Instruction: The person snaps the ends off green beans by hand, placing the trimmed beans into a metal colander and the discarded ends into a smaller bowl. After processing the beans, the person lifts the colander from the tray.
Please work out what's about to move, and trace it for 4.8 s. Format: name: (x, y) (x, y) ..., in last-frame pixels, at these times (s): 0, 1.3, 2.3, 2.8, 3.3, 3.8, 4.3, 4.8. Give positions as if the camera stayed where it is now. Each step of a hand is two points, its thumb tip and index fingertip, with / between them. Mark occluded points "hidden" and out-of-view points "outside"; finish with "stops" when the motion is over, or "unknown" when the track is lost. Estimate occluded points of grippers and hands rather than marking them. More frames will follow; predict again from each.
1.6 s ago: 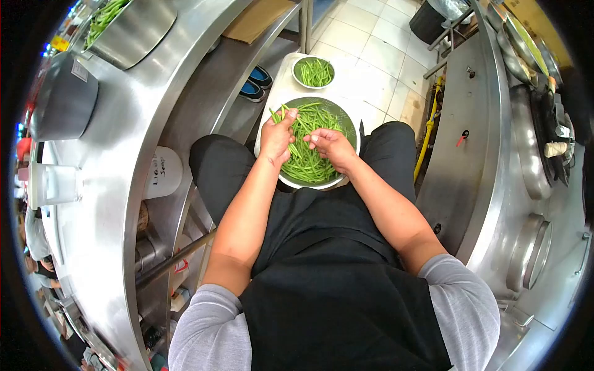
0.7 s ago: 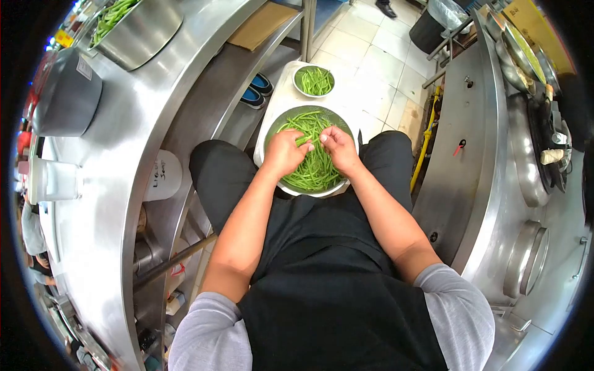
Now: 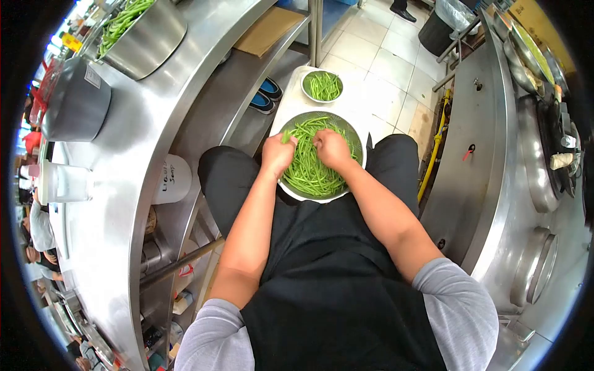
bunch of green beans: (286, 141) (291, 135) (277, 131) (265, 135) (271, 126) (303, 145) (310, 146) (292, 136)
left hand: (294, 140)/(294, 139) (303, 131)/(303, 129) (293, 125)/(292, 130) (268, 118)/(268, 119) (285, 119)/(284, 122) (315, 146)/(314, 138) (321, 148)/(318, 148) (301, 134)/(297, 134)
right hand: (320, 142)/(316, 141) (321, 151)/(320, 154) (314, 148)/(314, 151) (302, 159)/(298, 148) (298, 161)/(304, 149) (323, 155)/(326, 150) (331, 143)/(333, 143) (346, 146)/(346, 143)

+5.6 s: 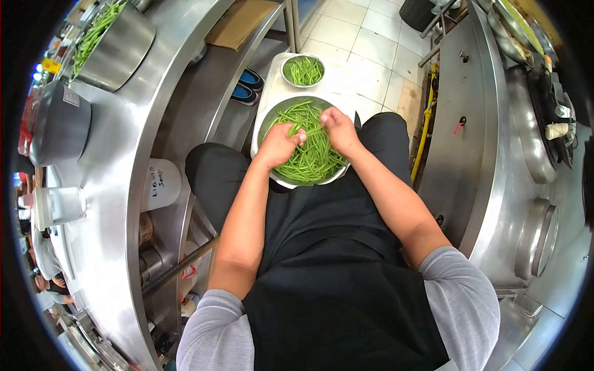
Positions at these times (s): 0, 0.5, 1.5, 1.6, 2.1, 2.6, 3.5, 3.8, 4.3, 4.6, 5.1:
bunch of green beans: (291, 133) (278, 128) (267, 128) (266, 131) (260, 124) (277, 133) (258, 144) (276, 134) (283, 135) (284, 138) (286, 142)
left hand: (302, 135)/(301, 134) (285, 119)/(290, 117) (272, 112)/(272, 115) (268, 114)/(270, 116) (273, 113)/(271, 117) (292, 131)/(292, 129) (273, 134)/(276, 134) (293, 130)/(294, 128) (302, 132)/(302, 128) (301, 131)/(302, 131) (302, 141)/(302, 139)
right hand: (320, 117)/(320, 121) (305, 137)/(301, 135) (284, 169)/(287, 160) (282, 170)/(286, 162) (283, 170)/(286, 164) (301, 141)/(305, 144) (309, 145)/(318, 145) (306, 129)/(303, 125) (305, 129)/(305, 129) (305, 131)/(307, 131) (306, 137)/(307, 132)

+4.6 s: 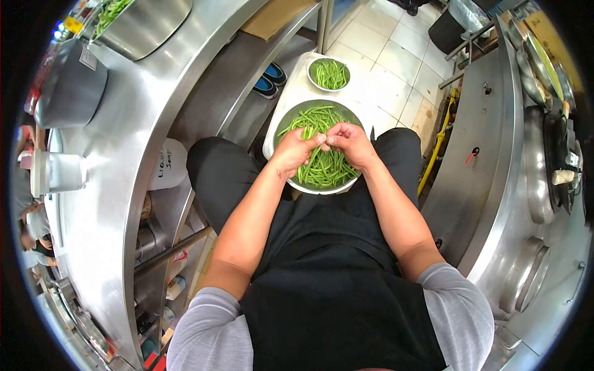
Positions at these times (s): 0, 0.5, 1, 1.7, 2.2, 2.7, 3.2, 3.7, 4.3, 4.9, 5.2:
bunch of green beans: (305, 140) (305, 144) (301, 144) (285, 125) (287, 124) (275, 124) (282, 123) (284, 124) (282, 128) (298, 135) (280, 125)
left hand: (323, 136)/(324, 136) (322, 146)/(321, 144) (309, 150)/(304, 143) (296, 121)/(297, 121) (301, 122)/(303, 120) (288, 122)/(289, 124) (296, 119)/(295, 119) (297, 126)/(296, 121) (295, 123)/(295, 125) (317, 132)/(315, 132) (293, 118)/(296, 118)
right hand: (327, 137)/(328, 137) (326, 143)/(328, 138) (332, 145)/(331, 144) (312, 153)/(310, 155) (313, 147)/(310, 153) (316, 156)/(314, 160) (307, 146)/(308, 144) (308, 154)/(311, 155) (324, 139)/(331, 128) (313, 144)/(318, 141) (315, 142)/(313, 140)

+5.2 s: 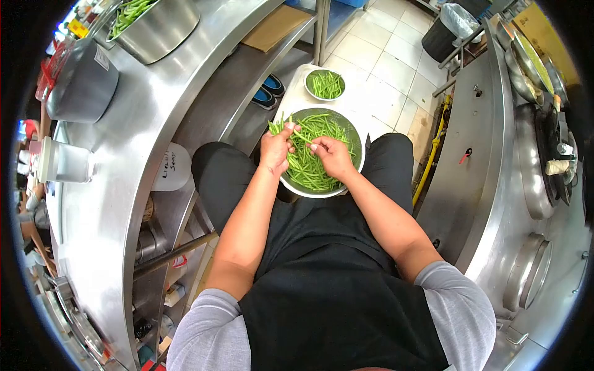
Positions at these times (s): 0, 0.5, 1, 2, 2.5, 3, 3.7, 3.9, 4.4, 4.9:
bunch of green beans: (278, 130) (275, 128) (293, 136) (274, 132) (281, 132) (295, 136) (296, 141) (285, 134) (281, 135) (297, 140)
left hand: (291, 124)/(294, 124) (289, 122)/(291, 122) (306, 137)/(304, 136) (288, 128)/(287, 130) (295, 127)/(297, 125) (313, 137)/(310, 132) (307, 146)/(301, 143) (296, 134)/(292, 129) (296, 132)/(296, 133) (313, 142)/(309, 138)
right hand: (311, 146)/(310, 145) (308, 166)/(307, 166) (317, 139)/(317, 134) (316, 146)/(322, 147) (312, 151)/(311, 151) (323, 141)/(326, 141) (324, 135)/(324, 139) (332, 139)/(337, 136) (320, 135)/(323, 132) (321, 137)/(319, 132)

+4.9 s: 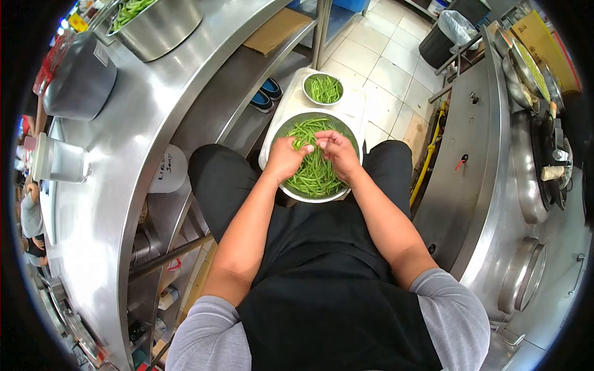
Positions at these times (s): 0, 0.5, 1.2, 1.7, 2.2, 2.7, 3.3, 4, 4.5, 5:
bunch of green beans: (296, 145) (300, 159) (273, 137) (276, 134) (275, 139) (296, 149) (287, 140) (305, 154) (284, 133) (284, 129)
left hand: (312, 147)/(308, 143) (307, 164)/(299, 157) (288, 132)/(287, 133) (291, 128)/(291, 129) (287, 133)/(288, 134) (309, 155)/(305, 149) (301, 144)/(295, 142) (313, 159)/(309, 153) (290, 132)/(285, 130) (298, 127)/(300, 129)
right hand: (320, 142)/(318, 136) (317, 166)/(317, 166) (312, 136)/(313, 133) (308, 154)/(306, 153) (299, 159)/(302, 159) (322, 149)/(324, 141) (330, 177)/(328, 170) (325, 149)/(331, 156) (335, 137)/(335, 141) (321, 146)/(319, 152)

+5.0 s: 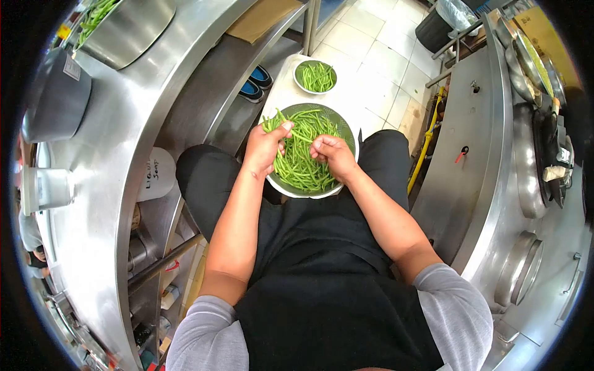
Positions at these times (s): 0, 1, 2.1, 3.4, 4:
bunch of green beans: (274, 126) (279, 137) (283, 136) (282, 118) (312, 66)
left hand: (289, 124)/(291, 125) (295, 134)/(293, 137) (303, 135)/(301, 133) (298, 114)/(296, 116) (316, 68)/(309, 69)
right hand: (314, 142)/(312, 149) (312, 151)/(318, 153) (332, 129)/(332, 132) (332, 128)/(332, 128) (323, 129)/(325, 130)

